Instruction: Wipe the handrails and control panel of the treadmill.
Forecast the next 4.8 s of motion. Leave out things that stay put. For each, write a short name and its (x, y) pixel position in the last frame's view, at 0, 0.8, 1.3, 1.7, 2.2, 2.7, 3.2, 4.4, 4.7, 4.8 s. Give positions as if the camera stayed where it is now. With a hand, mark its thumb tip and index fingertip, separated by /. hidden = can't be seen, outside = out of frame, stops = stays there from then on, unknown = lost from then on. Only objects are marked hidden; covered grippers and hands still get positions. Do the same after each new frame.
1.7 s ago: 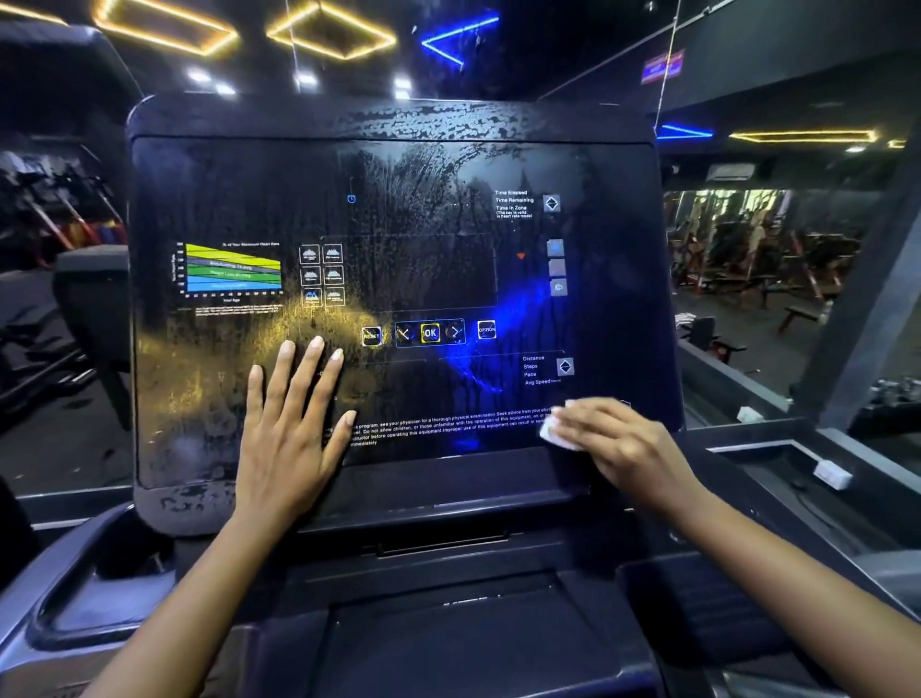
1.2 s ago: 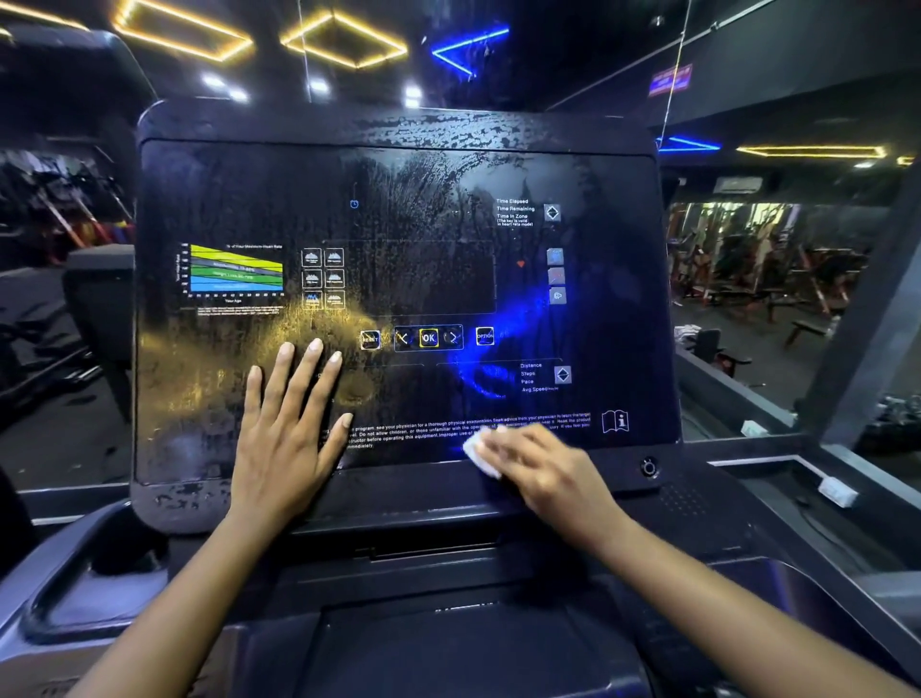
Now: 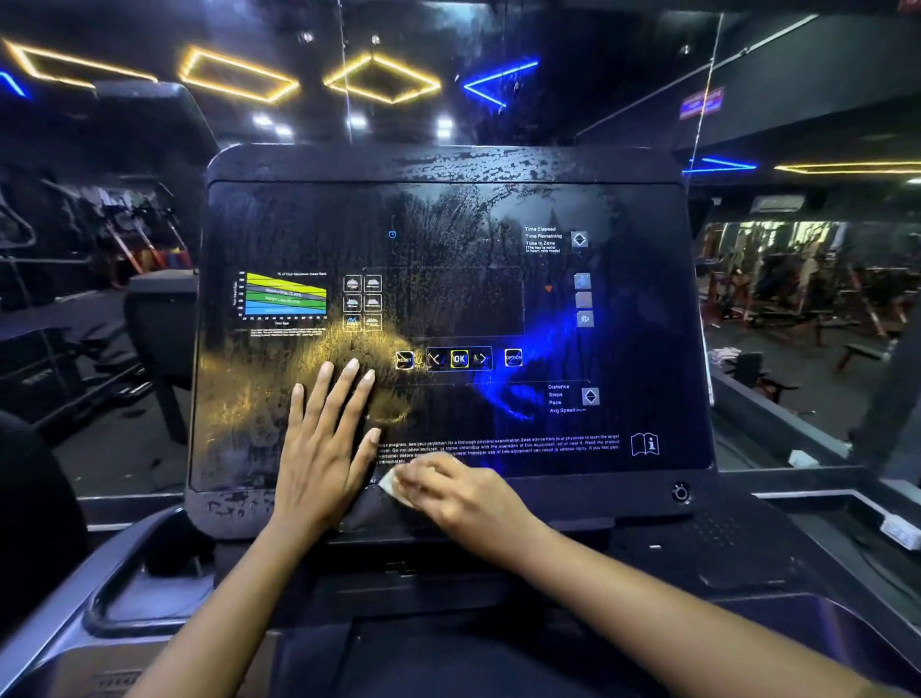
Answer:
small white cleaning wipe: (396, 486) (498, 324) (520, 192) (468, 346) (535, 165) (665, 242) (686, 406) (631, 216) (598, 242) (589, 291)
left hand: (377, 418)/(364, 370) (443, 352)/(423, 309) (441, 355)/(423, 311) (442, 353)/(424, 312) (441, 353)/(422, 311) (442, 355)/(424, 315) (513, 340)/(498, 294) (518, 343)/(497, 303) stops
right hand: (414, 481)/(406, 486) (529, 329)/(500, 328) (538, 201)/(522, 195) (489, 342)/(466, 340) (565, 181)/(547, 171) (703, 256)/(670, 236) (718, 396)/(687, 376) (655, 231)/(632, 209) (619, 261)/(594, 242) (609, 313)/(585, 299)

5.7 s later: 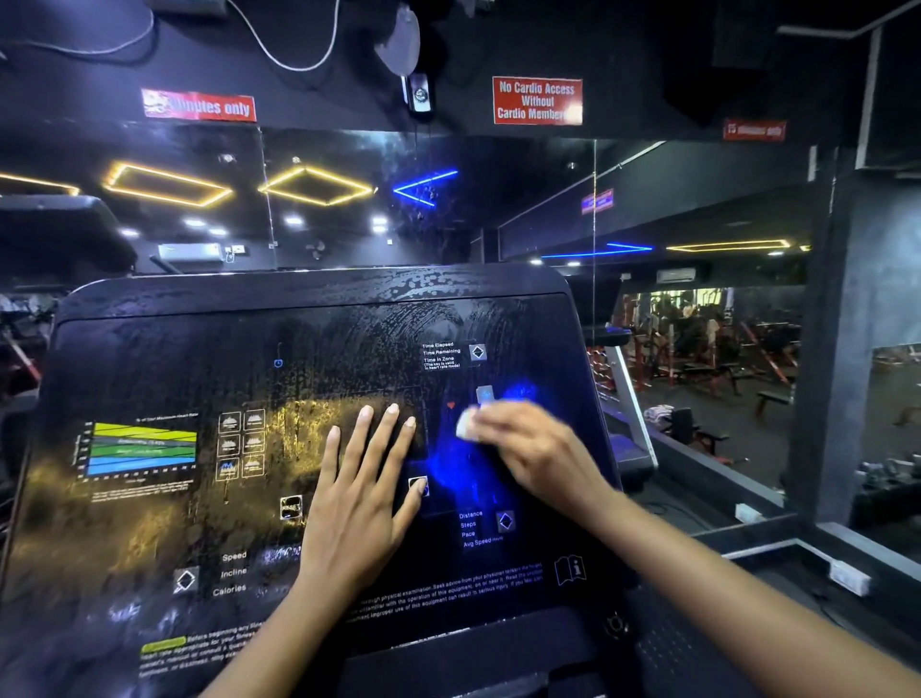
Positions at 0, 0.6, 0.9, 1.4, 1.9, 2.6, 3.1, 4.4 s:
small white cleaning wipe: (469, 425) (461, 502) (531, 367) (544, 581) (593, 482) (471, 595) (477, 588) (450, 631)
left hand: (421, 470)/(401, 423) (420, 470)/(400, 423) (418, 480)/(402, 423) (411, 531)/(404, 472) (406, 548)/(397, 483) (394, 556)/(387, 492) (356, 594)/(350, 522) (259, 636)/(263, 557)
right hand: (494, 424)/(469, 418) (490, 512)/(457, 499) (555, 376)/(527, 361) (580, 579)/(539, 566) (622, 509)/(589, 483) (493, 611)/(464, 591) (503, 609)/(471, 588) (453, 639)/(453, 639)

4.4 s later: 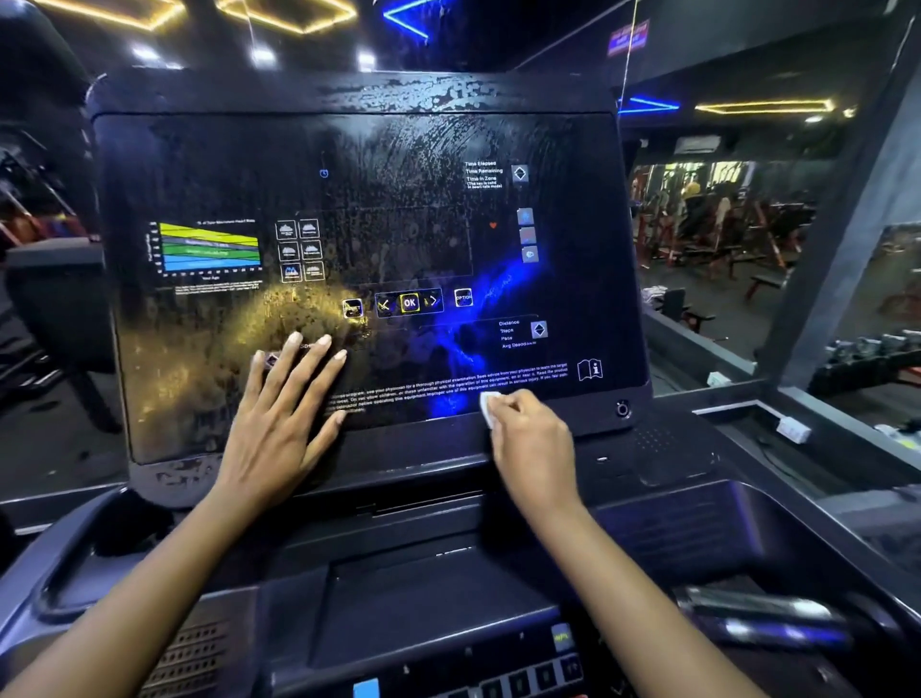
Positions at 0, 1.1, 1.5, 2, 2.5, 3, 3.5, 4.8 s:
small white cleaning wipe: (491, 409) (415, 290) (350, 337) (424, 205) (302, 372) (277, 312) (269, 230) (270, 304)
left hand: (340, 403)/(333, 349) (293, 418)/(285, 357) (292, 419)/(283, 358) (262, 391)/(253, 337) (243, 378)/(227, 325) (235, 379)/(227, 326) (144, 386)/(101, 333) (122, 384)/(93, 336)
right hand: (493, 414)/(493, 413) (438, 292)/(422, 279) (369, 360)/(344, 342) (433, 207)/(430, 204) (335, 350)/(304, 340) (306, 324)/(271, 308) (287, 251)/(261, 236) (294, 317)/(267, 300)

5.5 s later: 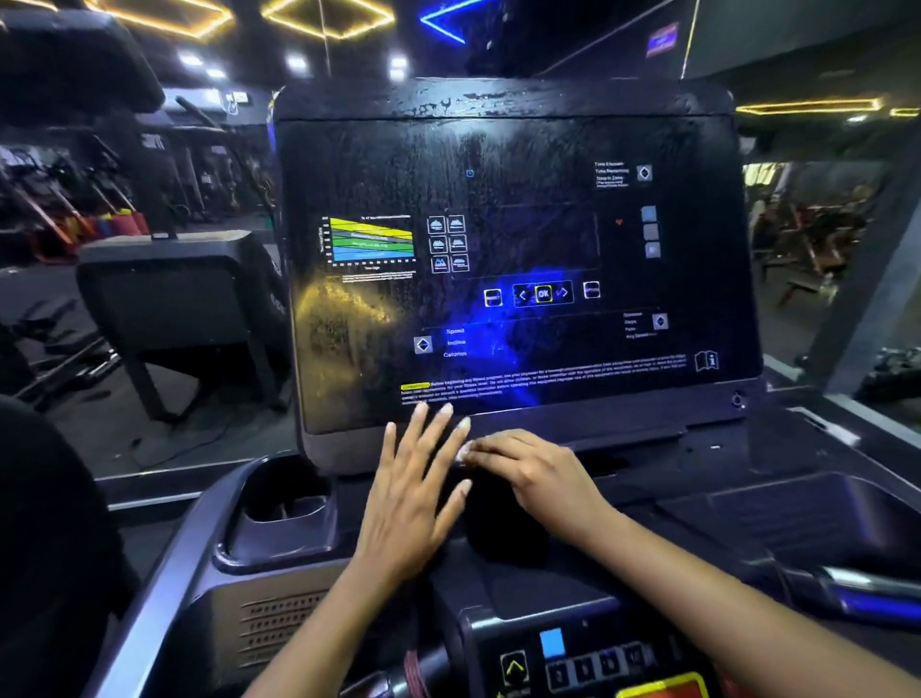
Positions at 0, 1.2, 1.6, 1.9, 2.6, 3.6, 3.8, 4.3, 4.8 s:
small white cleaning wipe: (465, 453) (675, 410) (663, 407) (550, 431) (368, 438) (448, 429) (504, 459) (523, 645) (651, 594)
left hand: (469, 474)/(465, 421) (593, 514)/(566, 454) (594, 510)/(562, 452) (576, 519)/(543, 454) (383, 657)/(369, 626) (390, 673)/(380, 620) outside/(409, 606) outside/(478, 593) outside/(474, 598)
right hand: (503, 468)/(470, 455) (709, 413)/(679, 399) (667, 410)/(657, 405) (556, 441)/(551, 435) (386, 437)/(364, 445) (471, 436)/(448, 438) (530, 457)/(502, 445) (554, 676)/(522, 636) (650, 624)/(627, 593)

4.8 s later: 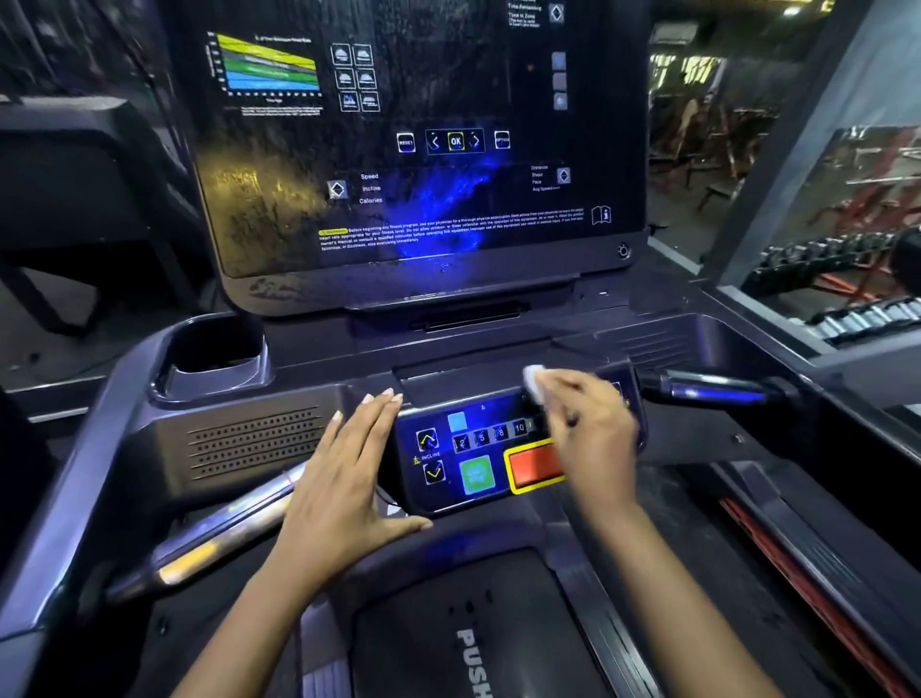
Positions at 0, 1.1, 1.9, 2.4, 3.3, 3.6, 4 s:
small white cleaning wipe: (534, 381) (456, 489) (495, 449) (492, 415) (586, 461) (615, 442) (622, 409)
left hand: (438, 521)/(396, 400) (445, 521)/(396, 397) (503, 506)/(461, 394) stops
right hand: (532, 402)/(516, 383) (485, 493)/(450, 484) (527, 460)/(495, 439) (514, 428)/(488, 409) (602, 468)/(597, 450) (602, 458)/(609, 436) (621, 426)/(625, 407)

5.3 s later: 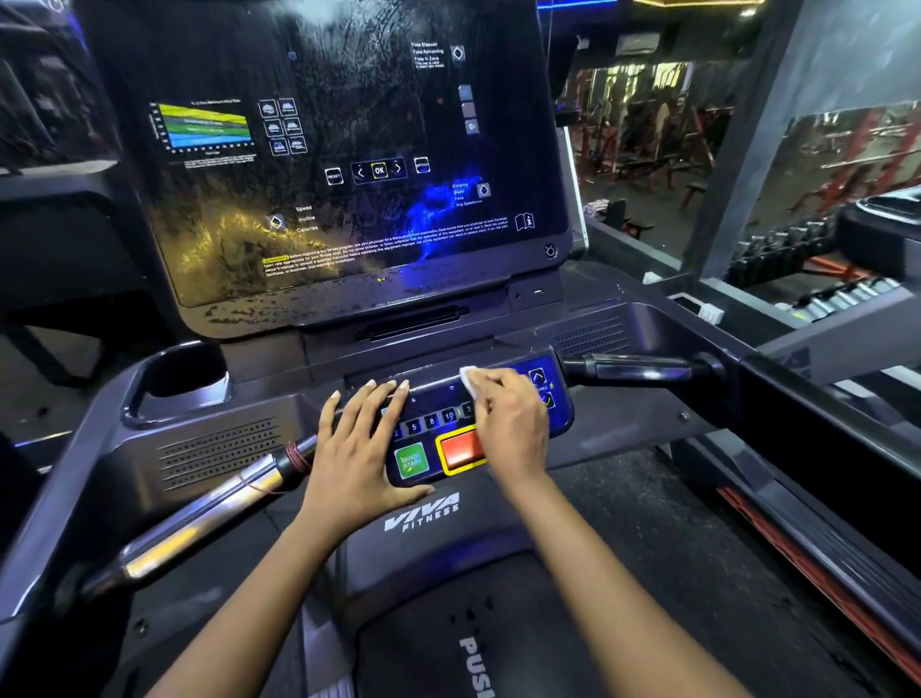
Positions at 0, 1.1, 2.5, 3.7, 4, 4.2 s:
small white cleaning wipe: (471, 380) (456, 442) (388, 344) (485, 352) (492, 356) (490, 347)
left hand: (433, 485)/(396, 389) (429, 488)/(397, 390) (377, 483)/(338, 394) (385, 424)/(376, 387) stops
right hand: (473, 392)/(475, 376) (472, 453)/(461, 432) (397, 346)/(379, 344) (495, 345)/(474, 352) (501, 344)/(482, 348) (497, 336)/(482, 341)

